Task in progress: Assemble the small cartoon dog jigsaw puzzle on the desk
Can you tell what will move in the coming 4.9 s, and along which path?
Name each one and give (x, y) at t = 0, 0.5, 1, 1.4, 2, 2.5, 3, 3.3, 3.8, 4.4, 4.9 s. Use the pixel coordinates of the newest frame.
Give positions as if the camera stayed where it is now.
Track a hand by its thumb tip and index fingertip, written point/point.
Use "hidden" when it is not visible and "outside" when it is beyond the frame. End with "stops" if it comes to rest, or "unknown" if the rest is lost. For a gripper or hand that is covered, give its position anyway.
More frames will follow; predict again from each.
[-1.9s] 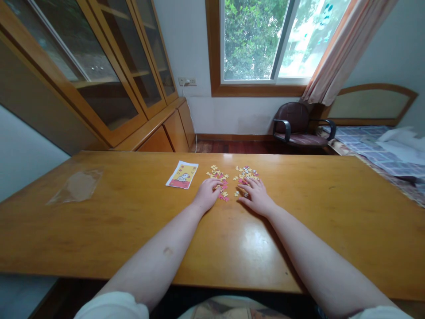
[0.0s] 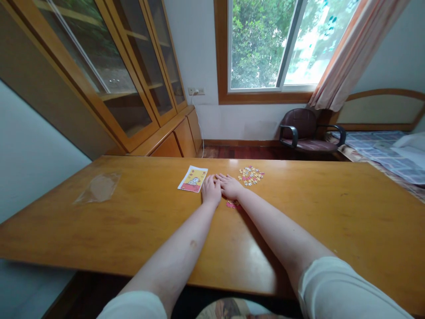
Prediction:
bunch of mostly yellow puzzle pieces: (224, 191) (235, 209) (246, 210) (243, 207) (242, 205) (242, 205) (242, 205) (242, 205) (241, 202) (240, 198) (240, 198)
left hand: (218, 180)/(217, 177) (236, 191)/(232, 184) (241, 194)/(238, 185) (246, 204)/(245, 191) (228, 214)/(236, 204) (224, 215)/(235, 213) (225, 216)/(231, 216) (227, 219)/(234, 223) (231, 220)/(238, 216) (235, 227)/(247, 221) (239, 226)/(246, 215)
right hand: (217, 189)/(213, 179) (231, 197)/(224, 188) (250, 200)/(247, 191) (239, 219)/(243, 193) (256, 221)/(253, 202) (260, 217)/(257, 218) (252, 235)/(249, 228) (253, 228)/(251, 221) (250, 226)/(248, 207) (252, 218)/(253, 203) (252, 216)/(250, 210)

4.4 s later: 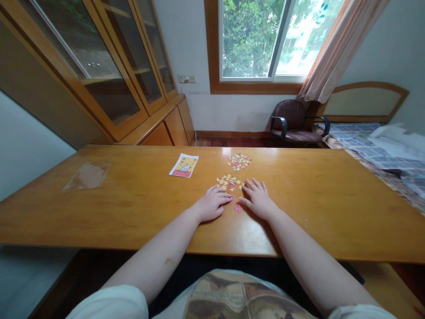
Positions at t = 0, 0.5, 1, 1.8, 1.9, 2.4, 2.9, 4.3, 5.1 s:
left hand: (223, 207)/(234, 202) (227, 206)/(234, 197) (223, 200)/(229, 199) (221, 194)/(225, 185) (214, 193)/(222, 189) (219, 195)/(225, 190) (218, 195)/(222, 186) (216, 189)/(217, 181) (217, 190)/(218, 182)
right hand: (239, 199)/(241, 187) (239, 197)/(238, 193) (230, 194)/(230, 183) (238, 192)/(235, 195) (242, 187)/(240, 192) (238, 190)/(236, 187) (236, 193)/(235, 185) (231, 174)/(228, 165) (226, 162)/(233, 150)

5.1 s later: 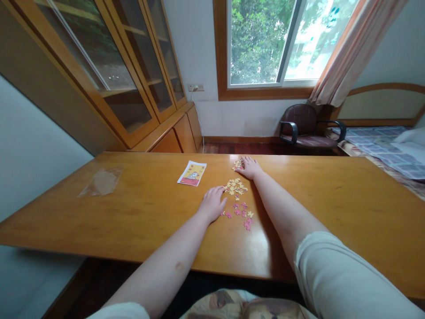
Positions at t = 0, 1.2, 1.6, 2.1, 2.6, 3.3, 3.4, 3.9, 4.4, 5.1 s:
pink puzzle piece: hidden hidden hidden hidden hidden (224, 212) (224, 212) (221, 209) (223, 204) (224, 204)
left hand: (225, 198)/(226, 190) (220, 198)/(224, 188) (221, 198)/(227, 192) (228, 202)/(233, 191) (227, 200)/(234, 194) (225, 204)/(228, 204) (224, 205)/(228, 204) (225, 217)/(228, 205) (229, 208)/(230, 205) (226, 209)/(224, 205)
right hand: (235, 169)/(242, 157) (239, 170)/(243, 158) (245, 195)/(244, 182) (242, 200)/(239, 188) (245, 197)/(243, 186) (241, 211)/(235, 208) (243, 210)/(237, 206) (245, 204)/(241, 203) (248, 203)/(246, 202) (251, 202)/(250, 203)

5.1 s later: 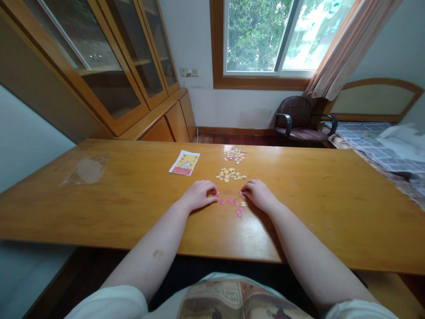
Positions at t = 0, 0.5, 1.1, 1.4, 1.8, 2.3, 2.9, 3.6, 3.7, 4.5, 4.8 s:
bunch of pink puzzle pieces: (239, 207) (239, 207) (239, 208) (238, 208) (239, 205) (241, 201) (242, 197) hidden hidden hidden hidden
left hand: (218, 199)/(216, 194) (219, 194)/(220, 191) (219, 197)/(220, 195) (222, 202)/(222, 203) (223, 203)/(223, 203) (223, 207)/(224, 200) (221, 206)/(220, 204) (225, 202)/(222, 200) (224, 201)/(222, 198) (224, 199)/(224, 195) (224, 199)/(225, 196)
right hand: (243, 192)/(242, 193) (240, 197)/(240, 198) (221, 211)/(222, 209) (236, 216)/(235, 189) (225, 216)/(226, 193) (237, 199)/(235, 195) (243, 211)/(243, 210) (241, 201)/(240, 199) (239, 199)/(239, 188) (236, 206)/(237, 185) (239, 202)/(240, 199)

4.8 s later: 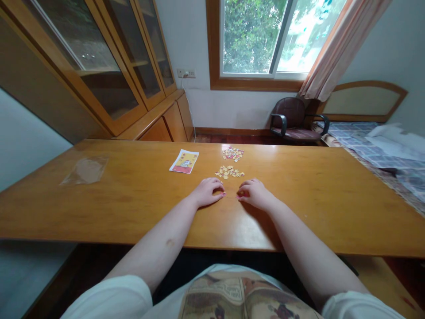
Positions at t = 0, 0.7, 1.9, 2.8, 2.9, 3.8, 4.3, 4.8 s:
left hand: (224, 195)/(224, 193) (223, 193)/(222, 190) (215, 176)/(216, 175) (215, 185)/(215, 184) (215, 184)/(215, 183) (243, 218)/(249, 219) (239, 207)/(244, 209) (228, 182)/(224, 178)
right hand: (238, 198)/(239, 195) (243, 197)/(243, 194) (236, 190)/(236, 189) (227, 196)/(227, 189) (228, 195)/(228, 188) (240, 180)/(237, 181) (242, 178)/(240, 179) (232, 188)/(230, 183)

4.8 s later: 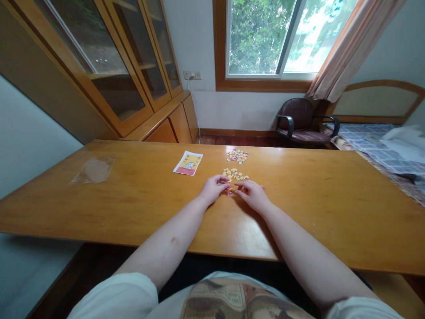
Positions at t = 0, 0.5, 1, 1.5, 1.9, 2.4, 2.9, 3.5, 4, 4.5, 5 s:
left hand: (232, 185)/(228, 181) (226, 186)/(227, 184) (229, 193)/(223, 185) (229, 193)/(224, 185) (229, 193)/(224, 187) (229, 192)/(223, 186) (229, 192)/(224, 187) (230, 192)/(228, 190) (229, 193)/(228, 192) (230, 194)/(228, 193) (225, 187)/(227, 187)
right hand: (236, 192)/(234, 186) (236, 190)/(236, 188) (235, 187)/(233, 185) (232, 190)/(231, 189) (231, 191)/(231, 190) (235, 191)/(229, 192) (236, 191)/(229, 193) (242, 185)/(235, 185) (266, 183)/(263, 182) (262, 191)/(258, 187) (261, 191)/(257, 188)

